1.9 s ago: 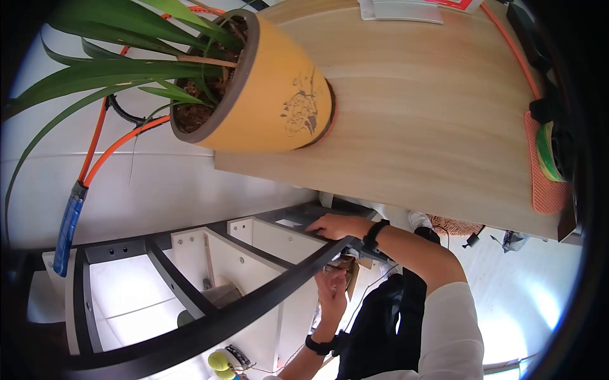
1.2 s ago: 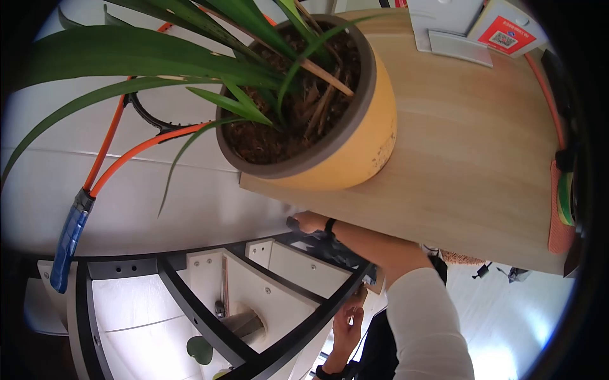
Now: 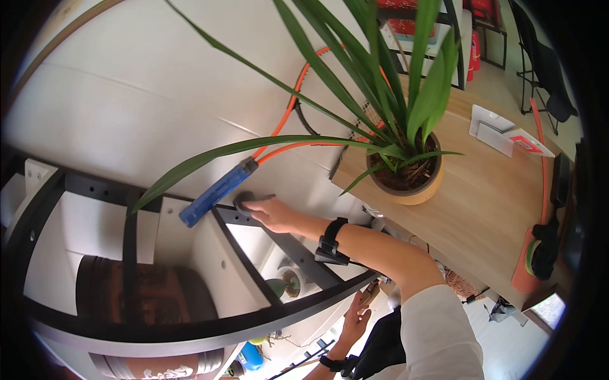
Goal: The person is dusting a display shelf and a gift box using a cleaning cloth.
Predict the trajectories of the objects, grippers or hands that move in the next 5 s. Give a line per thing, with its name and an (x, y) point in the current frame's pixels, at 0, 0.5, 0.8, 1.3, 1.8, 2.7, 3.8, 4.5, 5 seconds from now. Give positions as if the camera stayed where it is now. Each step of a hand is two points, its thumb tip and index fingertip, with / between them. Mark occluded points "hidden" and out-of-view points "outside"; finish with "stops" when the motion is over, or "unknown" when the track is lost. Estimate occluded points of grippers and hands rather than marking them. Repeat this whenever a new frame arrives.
dark purple-grey cleaning cloth: (245, 201) (274, 249) (315, 279) (325, 308) (367, 352) hidden hidden hidden hidden
left hand: (370, 311)/(359, 291) (360, 328)/(348, 311) (356, 335)/(344, 319) (358, 358)/(344, 339) outside outside unknown
right hand: (254, 215)/(243, 204) (291, 263)/(277, 265) (328, 274)/(310, 271) (321, 334)/(311, 326) (375, 351)/(373, 338) unknown

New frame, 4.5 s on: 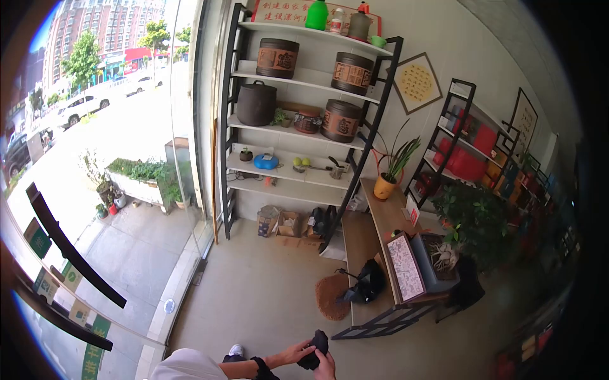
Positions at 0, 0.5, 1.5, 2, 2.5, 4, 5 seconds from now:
dark purple-grey cleaning cloth: (315, 349) (350, 370) hidden hidden (354, 356) (378, 286) (299, 332)
left hand: (314, 346)/(313, 341) (347, 369)/(343, 366) unknown
right hand: (318, 349)/(315, 343) (354, 373)/(348, 369) unknown

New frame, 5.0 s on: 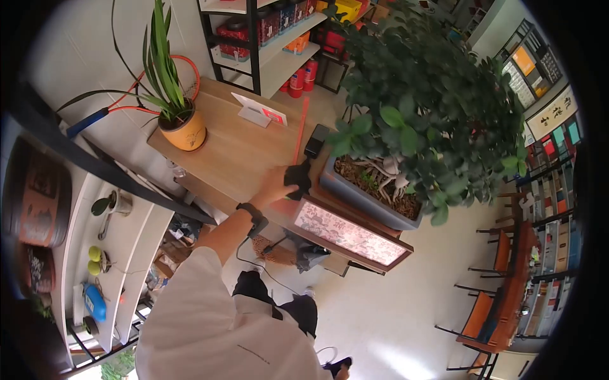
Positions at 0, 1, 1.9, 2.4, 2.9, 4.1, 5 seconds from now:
dark purple-grey cleaning cloth: (339, 367) (309, 377) outside outside hidden (489, 298) (523, 220)
black cloth: (298, 179) (235, 193) (396, 346) (453, 316) hidden (518, 229) (517, 181)
left hand: (292, 183)/(289, 168) (227, 188)/(238, 184) (395, 334)/(394, 336) (450, 308)/(449, 312) unknown
right hand: (344, 360)/(340, 358) (315, 376)/(315, 375) outside outside unknown

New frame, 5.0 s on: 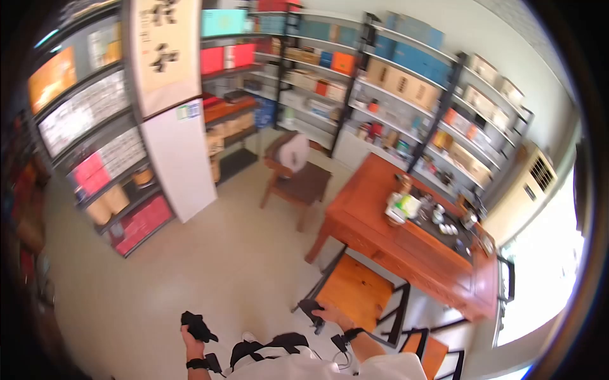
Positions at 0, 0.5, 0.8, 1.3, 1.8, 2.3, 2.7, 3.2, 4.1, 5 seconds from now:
dark purple-grey cleaning cloth: (311, 311) (313, 270) (305, 250) (296, 261) (296, 219) (280, 172) (246, 173) (195, 182) (61, 223) (45, 226)
black cloth: (198, 327) (198, 244) (206, 205) (230, 171) (204, 164) (191, 187) (164, 222) (140, 252) (77, 284) (32, 267)
left hand: (186, 323)/(195, 319) (189, 238)/(197, 237) (200, 199)/(206, 201) (226, 164)/(230, 166) (199, 161)/(203, 162) (186, 187)/(187, 188) (159, 224)/(160, 224) (136, 256)/(137, 255) (75, 286)/(76, 287) (30, 269)/(31, 268)
right hand: (312, 312)/(314, 311) (312, 269)/(315, 273) (306, 252)/(308, 254) (298, 251)/(303, 257) (294, 216)/(299, 219) (277, 171)/(283, 173) (238, 172)/(243, 173) (189, 183)/(195, 181) (61, 218)/(61, 223) (43, 223)/(44, 226)

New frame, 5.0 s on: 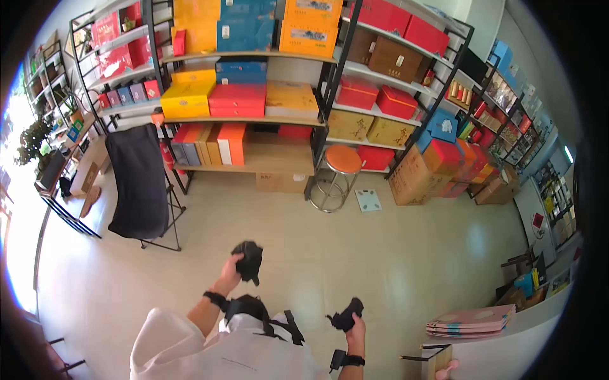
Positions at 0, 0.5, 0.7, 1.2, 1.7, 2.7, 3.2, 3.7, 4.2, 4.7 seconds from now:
dark purple-grey cleaning cloth: (346, 315) (381, 302) (384, 318) (412, 278) (434, 270) (496, 251) (523, 244) (534, 247) (538, 260) (538, 266)
black cloth: (248, 260) (314, 177) (346, 163) (413, 162) (453, 160) (504, 198) (531, 220) (540, 241) (543, 256) (542, 267)
left hand: (240, 255)/(249, 254) (301, 180)/(309, 182) (333, 165)/(339, 169) (401, 158)/(405, 162) (444, 159)/(448, 163) (498, 197)/(499, 201) (526, 223)/(524, 226) (535, 245)/(534, 245) (537, 253)/(537, 255) (535, 274)/(536, 275)
right hand: (354, 313)/(351, 309) (387, 299)/(385, 301) (391, 313)/(387, 318) (416, 275)/(412, 280) (439, 266)/(434, 273) (497, 250)/(494, 254) (524, 243)/(523, 244) (537, 247)/(535, 246) (540, 263)/(538, 263) (539, 271)/(537, 270)

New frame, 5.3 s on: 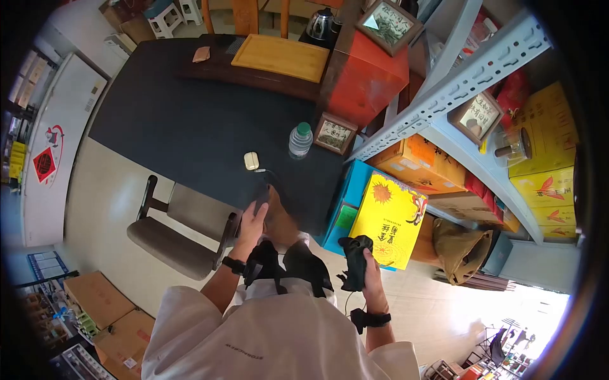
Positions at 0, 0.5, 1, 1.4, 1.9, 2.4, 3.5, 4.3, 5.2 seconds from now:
dark purple-grey cleaning cloth: (353, 273) (331, 242) (313, 185) hidden hidden hidden hidden hidden hidden
black cloth: (355, 256) (334, 229) (311, 180) (312, 184) (312, 184) (312, 184) (312, 184) (312, 184) hidden
dark blue-grey cloth: (261, 199) (247, 205) (222, 216) (227, 211) (279, 226) (272, 222) (200, 246) (207, 242) (197, 344)
brown cloth: (280, 218) (264, 223) (240, 235) (247, 233) (295, 244) (296, 244) (231, 233) (173, 194) hidden
left hand: (266, 204)/(265, 200) (250, 210)/(251, 205) (227, 226)/(228, 222) (236, 223)/(236, 218) (284, 230)/(286, 224) (256, 224)/(267, 219) (179, 249)/(177, 241) (169, 282)/(170, 269) outside/(188, 377)
right hand: (368, 250)/(358, 247) (342, 225)/(335, 223) (309, 188)/(325, 184) (299, 194)/(316, 183) (299, 212)/(289, 207) (294, 219)/(274, 215) (237, 207)/(226, 206) (200, 256)/(193, 248) outside/(180, 379)

